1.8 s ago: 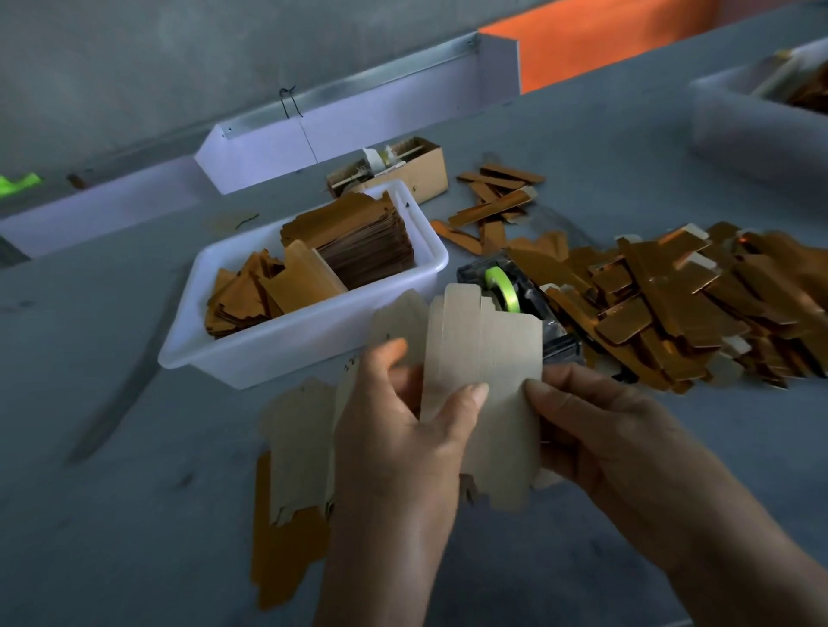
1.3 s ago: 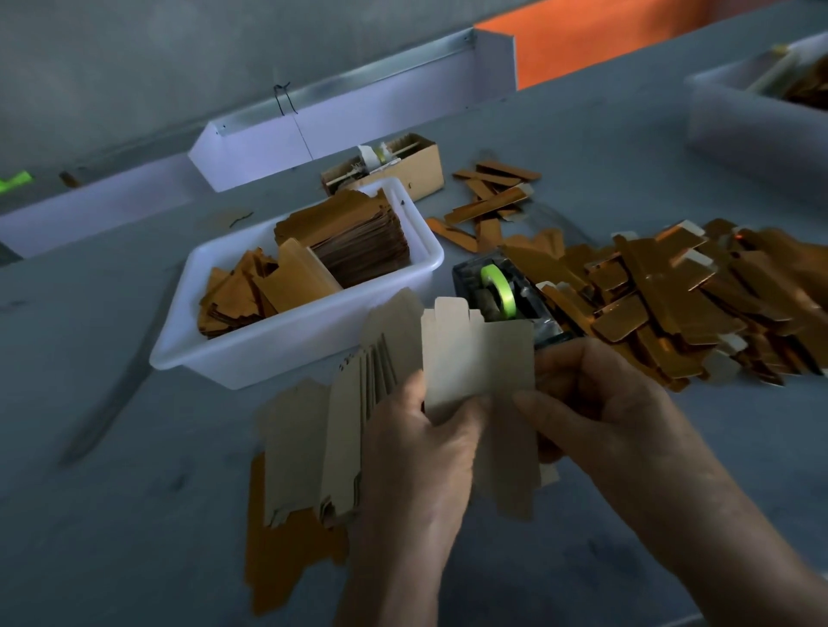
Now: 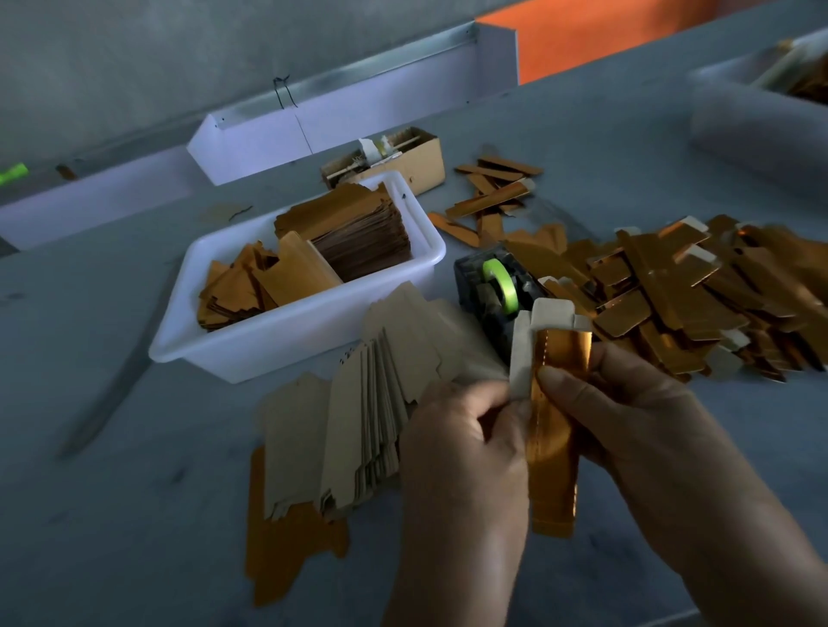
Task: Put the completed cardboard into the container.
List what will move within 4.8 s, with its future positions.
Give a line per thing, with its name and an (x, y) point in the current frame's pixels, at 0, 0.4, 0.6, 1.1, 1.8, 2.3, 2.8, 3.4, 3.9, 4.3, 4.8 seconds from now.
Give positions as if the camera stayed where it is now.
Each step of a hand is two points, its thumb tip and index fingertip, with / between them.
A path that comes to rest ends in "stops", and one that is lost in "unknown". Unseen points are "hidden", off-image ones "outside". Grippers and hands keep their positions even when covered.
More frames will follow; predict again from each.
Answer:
gold cardboard box blank: (552, 416) (562, 380) (567, 362) (566, 414) (507, 377) (508, 376) (558, 345) (560, 344) (570, 382) (569, 385) (571, 341)

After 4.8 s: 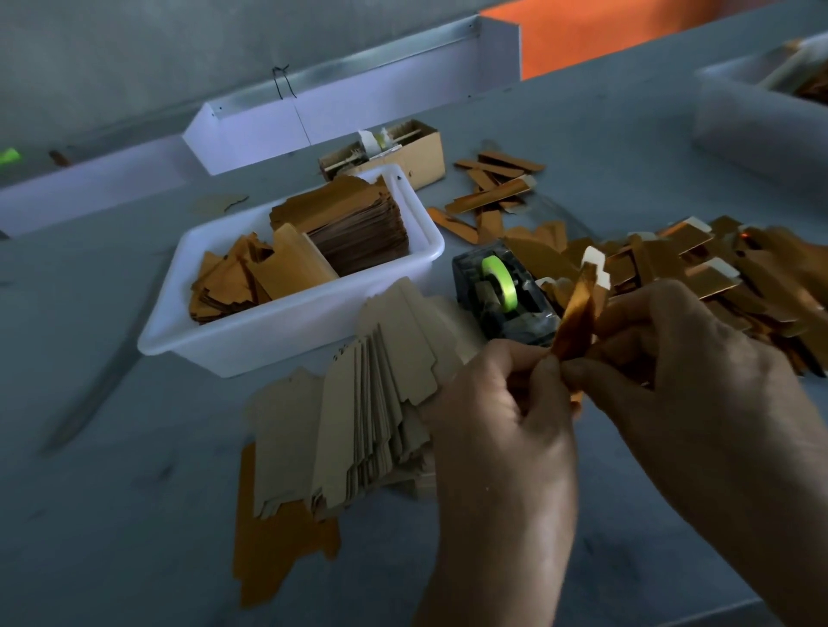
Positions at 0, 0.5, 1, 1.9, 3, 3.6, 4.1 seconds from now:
gold cardboard box blank: (573, 343) (562, 361) hidden hidden hidden hidden hidden
gold cardboard box blank: hidden hidden hidden (368, 376) (446, 382) (476, 393) (474, 377)
left hand: (552, 353)/(584, 368) (533, 344)/(553, 332) (371, 373)/(363, 401) (387, 383)/(374, 370) (464, 378)/(442, 349) (495, 379)/(478, 365) (501, 367)/(490, 360)
right hand: (539, 369)/(584, 330) (559, 370)/(532, 350) (627, 275)/(644, 270) (431, 401)/(420, 390) (477, 360)/(472, 365) (524, 400)/(505, 404) (489, 388)/(499, 374)

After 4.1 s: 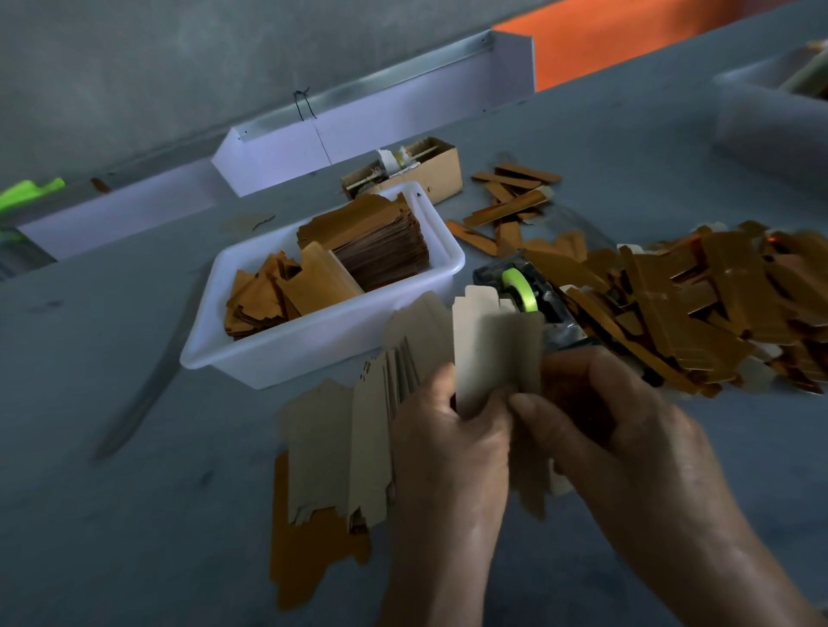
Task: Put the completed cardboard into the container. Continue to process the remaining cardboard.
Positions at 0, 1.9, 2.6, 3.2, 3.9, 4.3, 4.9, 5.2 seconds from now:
gold cardboard box blank: (498, 388) (583, 419) (509, 371) (521, 375) (587, 350) (588, 348) (584, 374) (583, 376)
left hand: (524, 377)/(514, 370) (526, 385)/(513, 367) (487, 362)/(496, 373) (503, 365)/(509, 374) (568, 335)/(570, 349) (571, 333)/(575, 339) (573, 371)/(580, 369) (581, 372)/(598, 372)
right hand: (514, 398)/(523, 384) (569, 353)/(552, 392) (566, 321)/(564, 331) (577, 329)/(580, 343) (573, 364)/(578, 358) (608, 353)/(604, 360) (584, 375)/(559, 348) (572, 370)/(597, 332)

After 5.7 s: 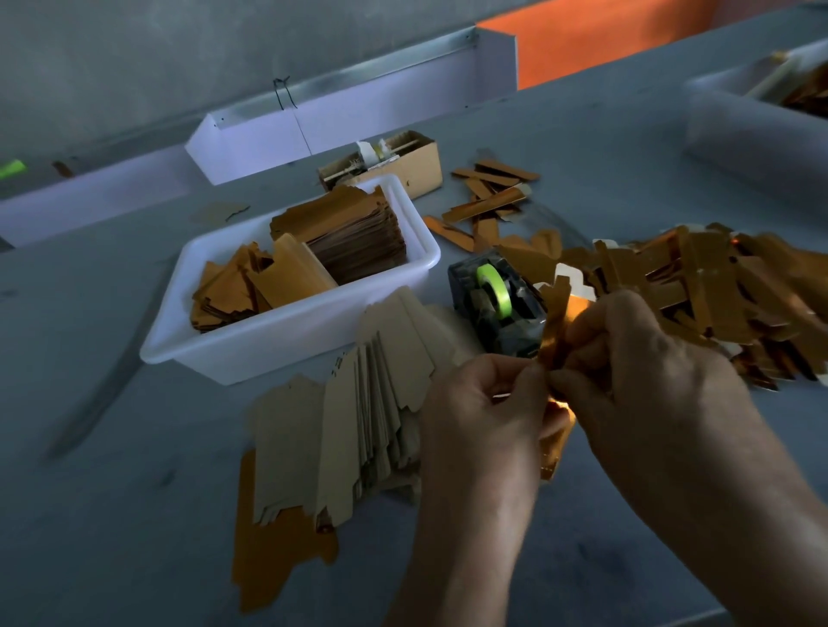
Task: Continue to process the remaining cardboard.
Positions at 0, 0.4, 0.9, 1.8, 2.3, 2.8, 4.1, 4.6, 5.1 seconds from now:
gold cardboard box blank: (559, 368) (539, 362) (546, 359) hidden hidden hidden hidden hidden hidden
gold cardboard box blank: hidden hidden hidden (369, 367) (486, 392) (477, 436) (518, 437) (537, 436) (555, 436)
left hand: (539, 363)/(569, 376) (516, 355)/(538, 362) (443, 347)/(423, 309) (395, 378)/(386, 400) (487, 385)/(428, 318) (487, 409)/(470, 381) (496, 403)/(491, 387) unknown
right hand: (536, 358)/(564, 329) (521, 380)/(543, 343) (538, 343)/(538, 329) (536, 358)/(528, 343) (524, 401)/(486, 370) (491, 424)/(490, 410) (517, 406)/(490, 394) unknown

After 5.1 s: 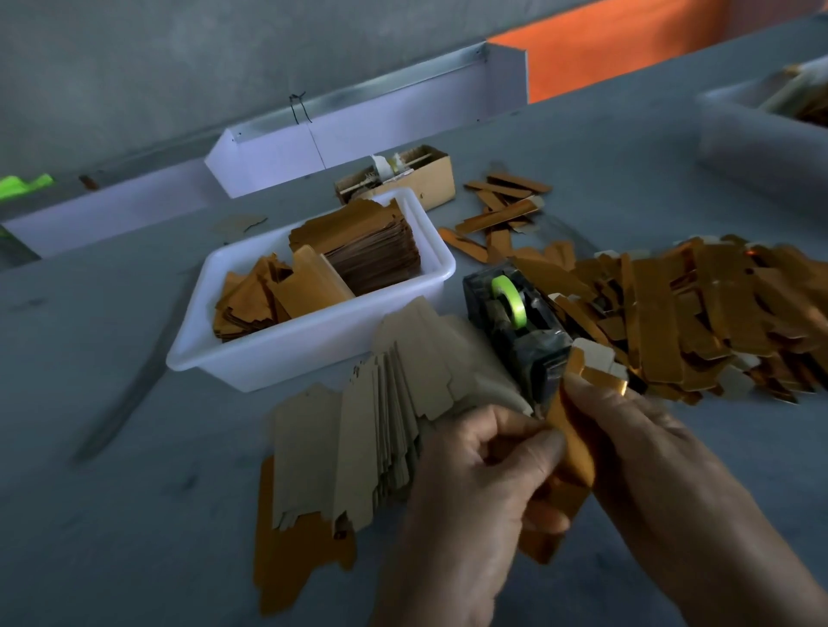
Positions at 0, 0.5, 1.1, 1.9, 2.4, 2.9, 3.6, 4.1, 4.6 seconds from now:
gold cardboard box blank: (573, 446) (488, 381) (503, 391) (539, 367) (566, 362) (557, 386) (564, 399) (563, 397) (551, 372)
left hand: (576, 443)/(575, 457) (475, 352)/(484, 361) (490, 374)/(505, 378) (527, 344)/(538, 353) (556, 334)/(560, 345) (553, 368)/(561, 377) (561, 388)/(573, 393) (548, 387)/(568, 399) (534, 377)/(555, 382)
right hand: (561, 385)/(558, 424) (589, 322)/(577, 325) (542, 338)/(545, 349) (561, 365)/(564, 373) (571, 364)/(573, 369) (636, 397)/(597, 380) (584, 412)/(580, 348) (548, 406)/(571, 375) (534, 403)/(590, 376)

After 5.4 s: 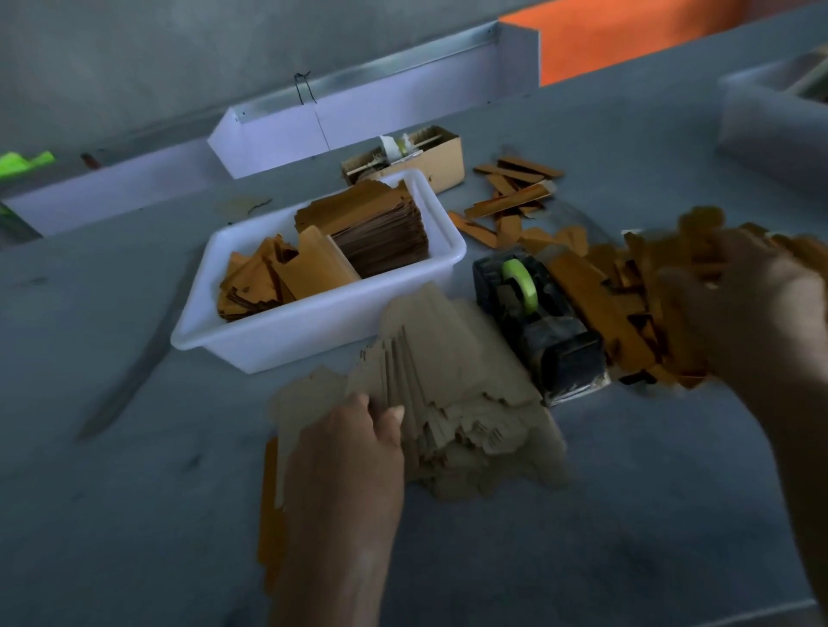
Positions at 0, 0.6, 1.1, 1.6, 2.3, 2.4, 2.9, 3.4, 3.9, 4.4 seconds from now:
gold cardboard box blank: hidden (377, 371) (483, 357) (495, 394) (497, 402) (500, 405) (529, 419) (548, 423) (567, 377) (587, 438)
left hand: (390, 384)/(378, 392) (388, 381)/(375, 405) (528, 403)/(518, 416) (507, 384)/(481, 366) (509, 382)/(498, 385) (520, 384)/(501, 395) (534, 382)/(544, 410) (536, 396)/(538, 387) unknown
right hand: (670, 262)/(696, 250) (638, 315)/(629, 297) (521, 376)/(491, 391) (542, 384)/(516, 390) (545, 386)/(533, 398) (546, 380)/(528, 402) (562, 394)/(539, 375) (569, 379)/(535, 371) (562, 370)/(536, 370) (583, 364)/(565, 398)

